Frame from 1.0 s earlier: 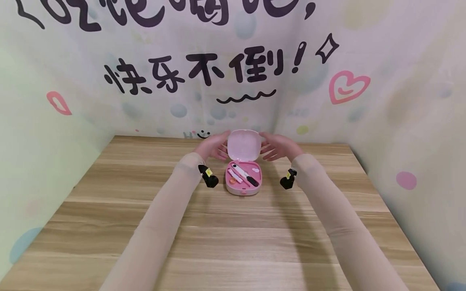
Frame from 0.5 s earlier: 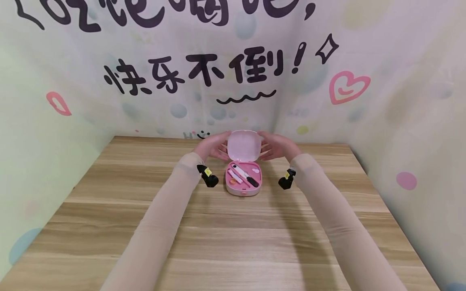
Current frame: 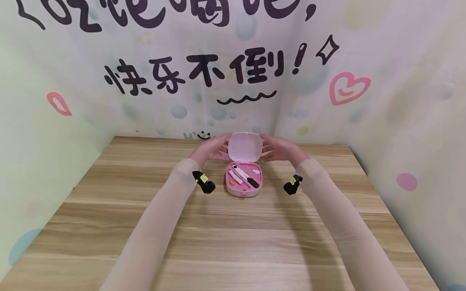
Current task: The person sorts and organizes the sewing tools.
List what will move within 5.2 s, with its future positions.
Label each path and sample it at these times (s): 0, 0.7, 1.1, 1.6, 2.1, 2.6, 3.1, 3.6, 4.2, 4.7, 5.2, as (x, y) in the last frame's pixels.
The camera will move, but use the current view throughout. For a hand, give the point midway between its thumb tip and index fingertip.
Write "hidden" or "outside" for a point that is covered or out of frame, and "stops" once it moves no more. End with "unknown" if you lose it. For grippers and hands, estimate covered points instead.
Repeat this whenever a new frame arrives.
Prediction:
pink sewing kit box with hinged lid: (245, 166) (244, 169) (244, 170) (244, 173) (245, 176) stops
left hand: (231, 139) (231, 143) (231, 147) (230, 153) (229, 159) (231, 165) (232, 171) (232, 174) (237, 175) stops
right hand: (258, 140) (258, 145) (259, 148) (258, 155) (258, 162) (258, 170) (257, 174) (257, 177) (250, 176) stops

